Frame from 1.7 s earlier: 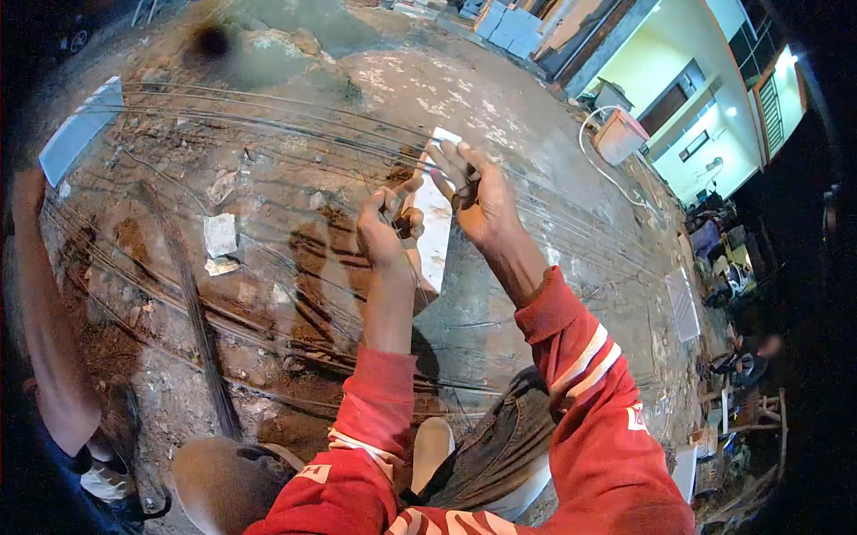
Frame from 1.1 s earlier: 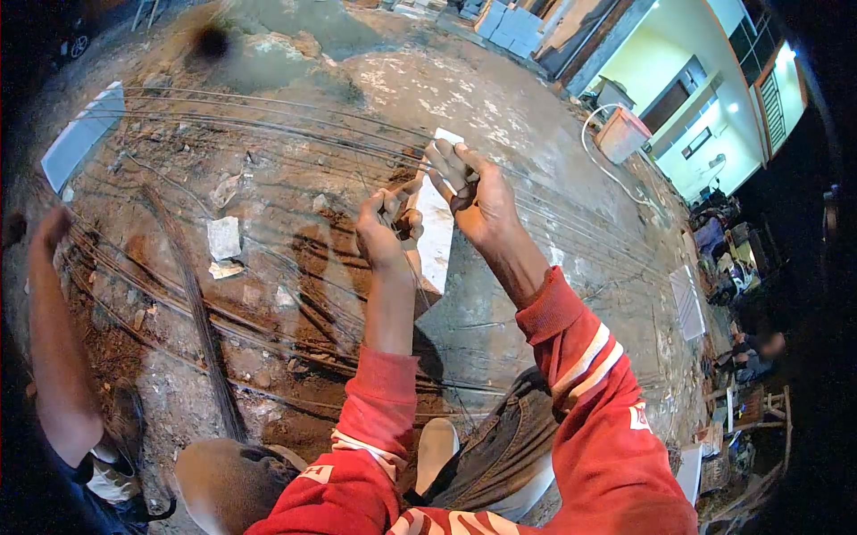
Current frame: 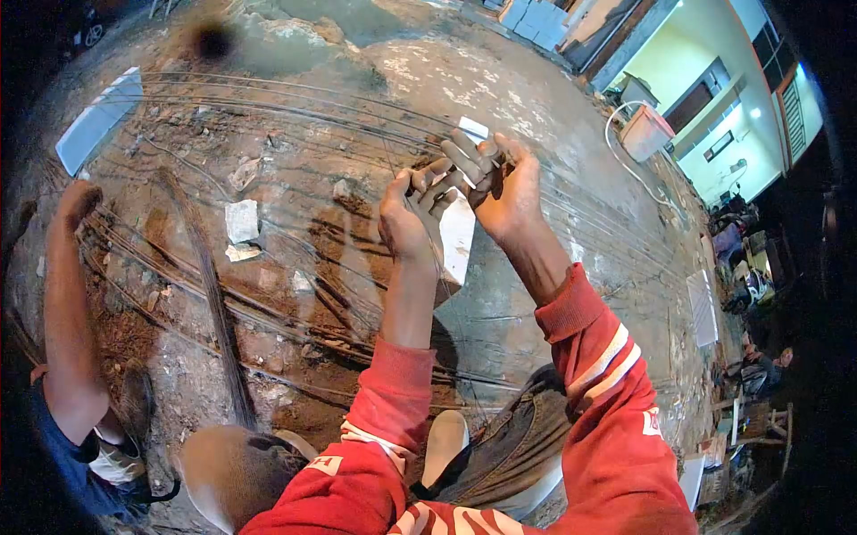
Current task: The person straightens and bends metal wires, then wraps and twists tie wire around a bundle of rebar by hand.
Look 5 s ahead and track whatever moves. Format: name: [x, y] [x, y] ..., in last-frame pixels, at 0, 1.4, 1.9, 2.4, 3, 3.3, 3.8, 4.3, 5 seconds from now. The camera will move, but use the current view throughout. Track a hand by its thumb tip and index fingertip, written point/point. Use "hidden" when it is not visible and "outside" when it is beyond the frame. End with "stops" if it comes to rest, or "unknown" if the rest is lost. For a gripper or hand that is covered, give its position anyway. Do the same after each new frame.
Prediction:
bunch of thin metal tie wires: [439, 185] [392, 191] [385, 199] [386, 201] [376, 203] [371, 204] [377, 197] [353, 190] hidden
left hand: [401, 172]/[418, 184] [359, 170]/[381, 159] [341, 174]/[365, 166] [339, 182]/[360, 184] [347, 187]/[364, 187] [351, 188]/[363, 183] [354, 184]/[369, 180] [318, 191]/[305, 191] [469, 173]/[436, 146]
right hand: [501, 136]/[487, 143] [398, 209]/[397, 206] [403, 204]/[401, 201] [413, 209]/[411, 202] [443, 181]/[449, 196] [595, 343]/[569, 322] [535, 388]/[511, 354] [391, 191]/[386, 173] [511, 122]/[476, 99]

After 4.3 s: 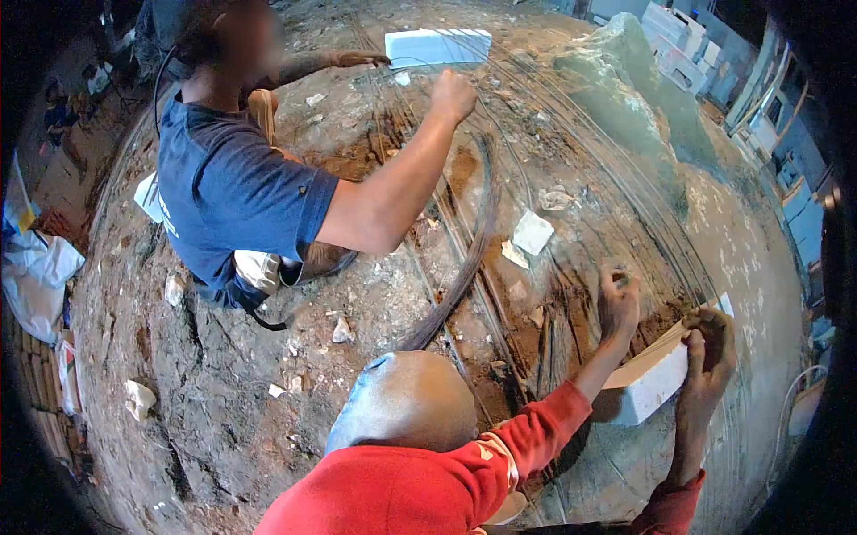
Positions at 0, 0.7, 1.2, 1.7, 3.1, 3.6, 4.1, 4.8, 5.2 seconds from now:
left hand: [629, 276]/[618, 266] [728, 351]/[719, 313] [530, 196]/[477, 185] [712, 331]/[711, 285] [733, 372]/[738, 320] [732, 371]/[739, 322] [704, 306]/[700, 280] [676, 279]/[684, 269] [674, 281]/[685, 268]
right hand: [699, 329]/[701, 314] [766, 334]/[759, 299] [762, 331]/[755, 297] [776, 335]/[767, 302] [778, 340]/[771, 305] [769, 334]/[763, 298] [785, 338]/[772, 308] [763, 337]/[762, 357] [761, 337]/[761, 353]

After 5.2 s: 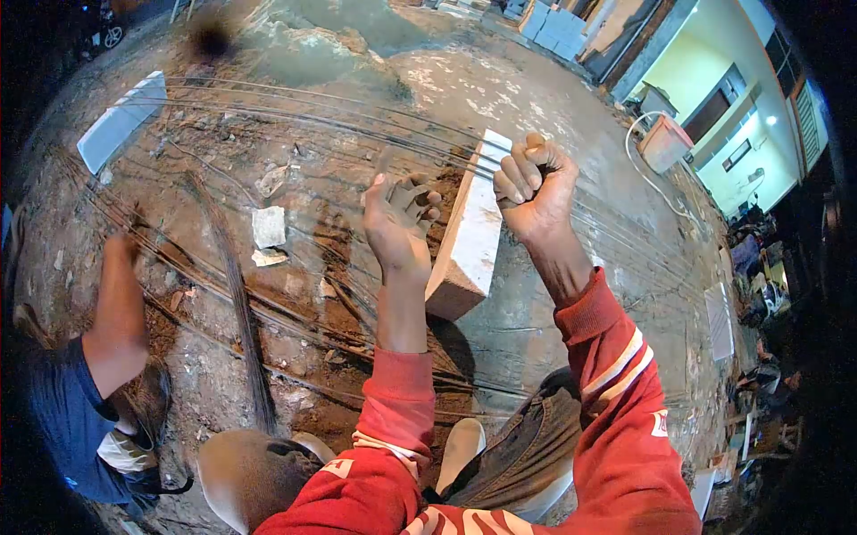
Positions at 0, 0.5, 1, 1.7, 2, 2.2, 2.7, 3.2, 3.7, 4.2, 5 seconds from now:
left hand: [378, 179]/[390, 155] [473, 190]/[462, 155] [496, 208]/[482, 162] [453, 182]/[455, 185] [480, 186]/[479, 182] [515, 204]/[503, 194] [498, 234]/[493, 235] [487, 218]/[492, 220] [394, 178]/[416, 182] [413, 165]/[451, 175] [543, 221]/[549, 234]
right hand: [531, 148]/[546, 161] [546, 139]/[525, 131] [560, 140]/[539, 130] [539, 145]/[522, 137] [530, 179]/[513, 167] [571, 173]/[552, 165] [469, 215]/[466, 202] [445, 189]/[442, 171] [462, 223]/[458, 209] [460, 205]/[448, 187] [560, 232]/[559, 233]

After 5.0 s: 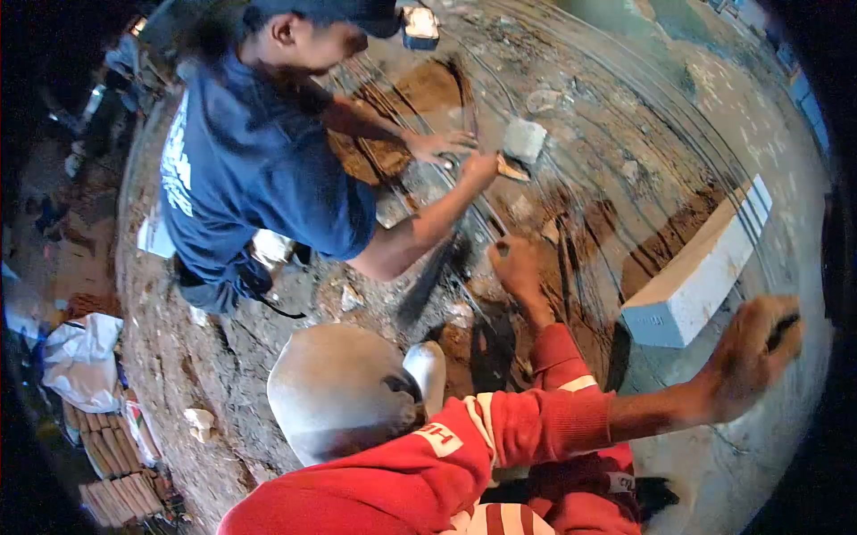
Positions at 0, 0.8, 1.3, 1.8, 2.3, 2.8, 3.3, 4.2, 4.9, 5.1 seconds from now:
left hand: [797, 320]/[788, 335] [613, 411]/[619, 387] [644, 434]/[639, 417] [601, 477]/[633, 460] [604, 468]/[643, 441] [611, 428]/[621, 404] [589, 445]/[586, 433] [662, 389]/[654, 372] [649, 353]/[644, 343] [642, 352]/[639, 343]
right hand: [783, 337]/[783, 337] [549, 254]/[544, 258] [474, 226]/[472, 232] [467, 218]/[465, 225] [463, 218]/[465, 225] [468, 212]/[471, 215] [543, 234]/[563, 217] [509, 233]/[530, 212] stops

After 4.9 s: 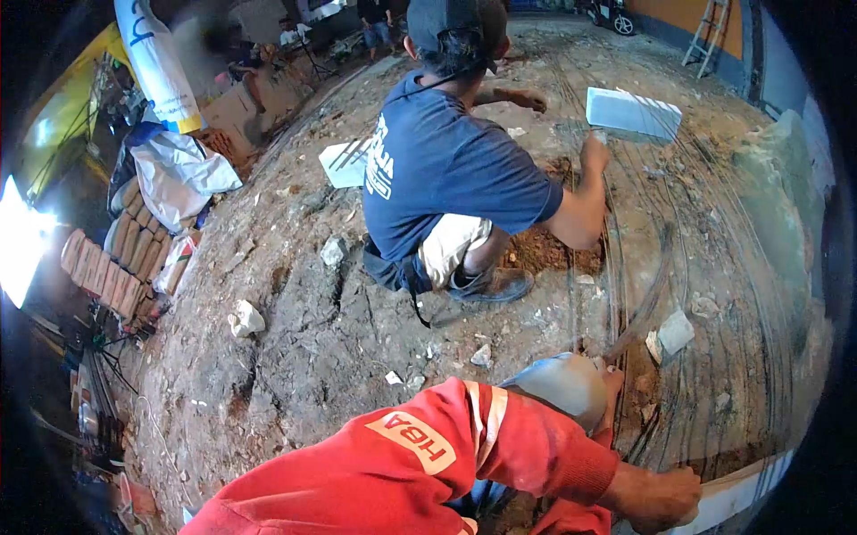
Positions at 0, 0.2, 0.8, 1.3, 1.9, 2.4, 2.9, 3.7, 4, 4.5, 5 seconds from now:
bunch of thin metal tie wires: hidden hidden hidden hidden hidden hidden hidden [730, 377] [730, 371] [722, 357] [717, 371]
left hand: [663, 525]/[665, 517] [659, 523]/[662, 516] [647, 526]/[651, 519] outside outside outside outside/[636, 529] [755, 340]/[754, 355] [747, 304]/[755, 313] [710, 253]/[727, 255] [675, 214]/[690, 218]
right hand: [620, 393]/[642, 389] [620, 393]/[642, 390] [628, 407]/[650, 405] [638, 439]/[663, 445] [630, 452]/[647, 455] [637, 446]/[642, 454] [673, 436]/[673, 442] [714, 407]/[712, 403] [717, 419]/[727, 399] [725, 441]/[734, 410] [720, 481]/[735, 453]

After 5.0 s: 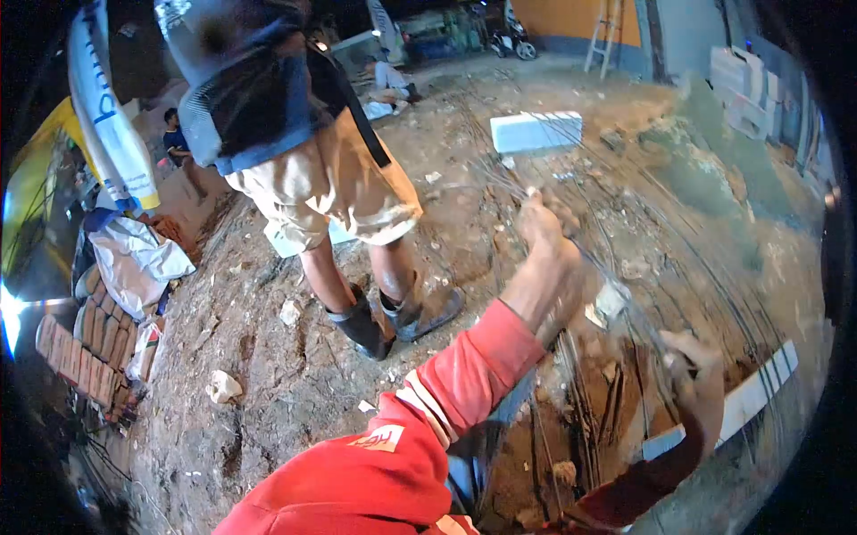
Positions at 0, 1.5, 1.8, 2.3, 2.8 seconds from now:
bunch of thin metal tie wires: [609, 281] [630, 286] [623, 278] [604, 260] [607, 348]
left hand: [533, 188]/[545, 186] [534, 169]/[545, 189] [543, 181]/[555, 193] [604, 225]/[615, 238] [559, 330]/[571, 349]
right hand: [671, 363]/[672, 337] [714, 399]/[717, 374] [697, 370]/[698, 347] [644, 331]/[641, 317] [658, 349]/[655, 343]

